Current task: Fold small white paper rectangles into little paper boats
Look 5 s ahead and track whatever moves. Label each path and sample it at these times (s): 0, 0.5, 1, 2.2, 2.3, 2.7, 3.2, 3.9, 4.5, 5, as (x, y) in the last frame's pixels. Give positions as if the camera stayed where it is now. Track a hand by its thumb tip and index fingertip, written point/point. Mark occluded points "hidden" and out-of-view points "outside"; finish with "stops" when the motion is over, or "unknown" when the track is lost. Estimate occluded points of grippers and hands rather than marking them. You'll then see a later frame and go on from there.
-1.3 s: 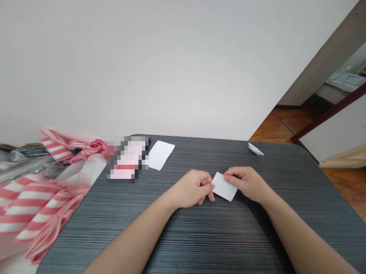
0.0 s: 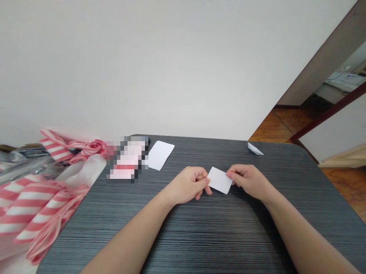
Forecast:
small folded white paper: (220, 180) (219, 179) (219, 177) (215, 173) (213, 173) (216, 175) (215, 175) (215, 178) (214, 176) (214, 175)
left hand: (213, 181)/(208, 186) (212, 180)/(207, 186) (211, 179)/(207, 184) (213, 173)/(209, 184) (211, 172)/(210, 181) (211, 172)/(205, 182) (211, 172)/(206, 184) (207, 172)/(214, 173) (210, 174)/(214, 173) (213, 174)/(214, 174)
right hand: (228, 175)/(229, 182) (229, 174)/(230, 182) (230, 173)/(232, 181) (222, 173)/(223, 179) (221, 176)/(223, 184) (222, 175)/(226, 182) (221, 174)/(222, 178) (222, 174)/(217, 174) (221, 176)/(217, 172) (220, 175)/(217, 169)

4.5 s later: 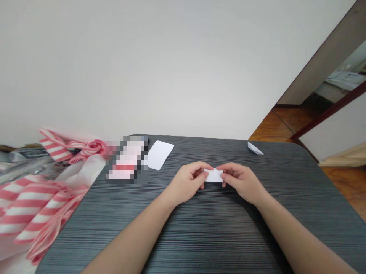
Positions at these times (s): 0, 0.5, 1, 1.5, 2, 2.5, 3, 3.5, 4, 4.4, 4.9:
small folded white paper: (214, 176) (214, 175) (214, 174) (214, 175) (213, 182) (212, 184) (213, 185) (214, 188) (215, 186) (214, 183) (214, 182)
left hand: (209, 174)/(213, 173) (212, 174)/(214, 174) (211, 174)/(213, 174) (211, 175)/(212, 174) (215, 178)/(215, 184) (215, 178)/(215, 186) (215, 179)/(213, 188) (217, 183)/(214, 192) (214, 179)/(213, 189) (211, 175)/(211, 185) (211, 175)/(209, 185)
right hand: (220, 176)/(216, 172) (220, 175)/(217, 169) (217, 176)/(220, 185) (217, 176)/(222, 184) (215, 182)/(220, 191) (214, 183)/(220, 193) (217, 180)/(218, 186) (217, 181)/(219, 186) (218, 179)/(220, 185) (221, 177)/(222, 183) (222, 176)/(223, 182)

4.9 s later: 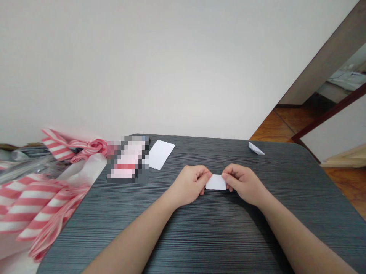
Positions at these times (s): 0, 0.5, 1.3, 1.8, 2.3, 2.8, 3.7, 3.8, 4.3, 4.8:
small folded white paper: (216, 182) (217, 188) (215, 181) (214, 177) (220, 178) (216, 176) (213, 175) (213, 175) (216, 184) (217, 185)
right hand: (223, 176)/(225, 182) (219, 181)/(220, 187) (222, 176)/(223, 183) (222, 176)/(224, 184) (225, 169)/(224, 175) (221, 176)/(217, 173) (225, 174)/(216, 171) (225, 174)/(216, 173) (220, 180)/(220, 180) (219, 183)/(220, 179)

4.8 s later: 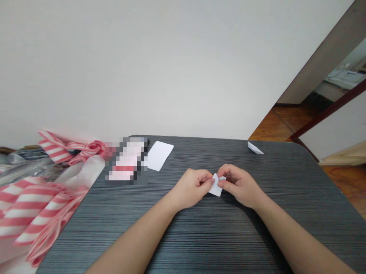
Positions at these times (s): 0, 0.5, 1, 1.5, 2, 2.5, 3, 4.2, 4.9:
left hand: (214, 181)/(212, 190) (217, 183)/(214, 193) (215, 181)/(214, 191) (213, 180)/(212, 190) (209, 182)/(208, 192) (208, 180)/(208, 190) (207, 175)/(208, 188) (215, 179)/(217, 187) (215, 178)/(219, 175)
right hand: (218, 184)/(219, 180) (216, 185)/(221, 180) (221, 176)/(218, 179) (218, 183)/(217, 183) (218, 184)/(221, 188) (218, 184)/(217, 189) (219, 184)/(208, 178) (219, 180)/(217, 171) (217, 180)/(220, 183)

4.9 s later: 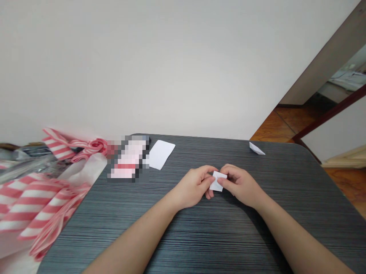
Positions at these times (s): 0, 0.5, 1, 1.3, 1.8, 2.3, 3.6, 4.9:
small folded white paper: (218, 181) (218, 180) (218, 179) (219, 185) (219, 190) (219, 188) (216, 179) (217, 180)
left hand: (216, 178)/(220, 175) (216, 177)/(215, 185) (216, 177)/(216, 185) (217, 182)/(216, 191) (218, 184)/(214, 195) (217, 181)/(214, 191) (213, 176)/(211, 185) (214, 173)/(212, 182)
right hand: (218, 180)/(221, 183) (219, 178)/(222, 183) (219, 177)/(224, 185) (219, 179)/(219, 182) (220, 178)/(220, 183) (220, 177)/(220, 183) (219, 182)/(223, 192) (221, 181)/(227, 190)

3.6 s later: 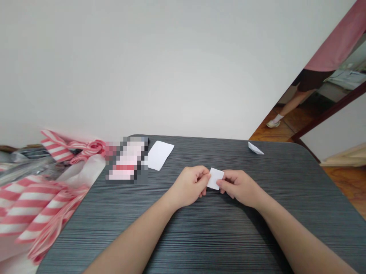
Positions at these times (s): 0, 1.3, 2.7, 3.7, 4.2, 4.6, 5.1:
left hand: (211, 176)/(210, 185) (213, 172)/(211, 182) (218, 180)/(218, 178) (213, 176)/(212, 184) (214, 179)/(214, 180) (214, 179)/(212, 181) (215, 176)/(212, 180)
right hand: (218, 182)/(222, 191) (220, 181)/(226, 189) (220, 175)/(219, 174) (220, 177)/(214, 176) (220, 178)/(215, 178) (221, 179)/(211, 179) (221, 181)/(211, 181)

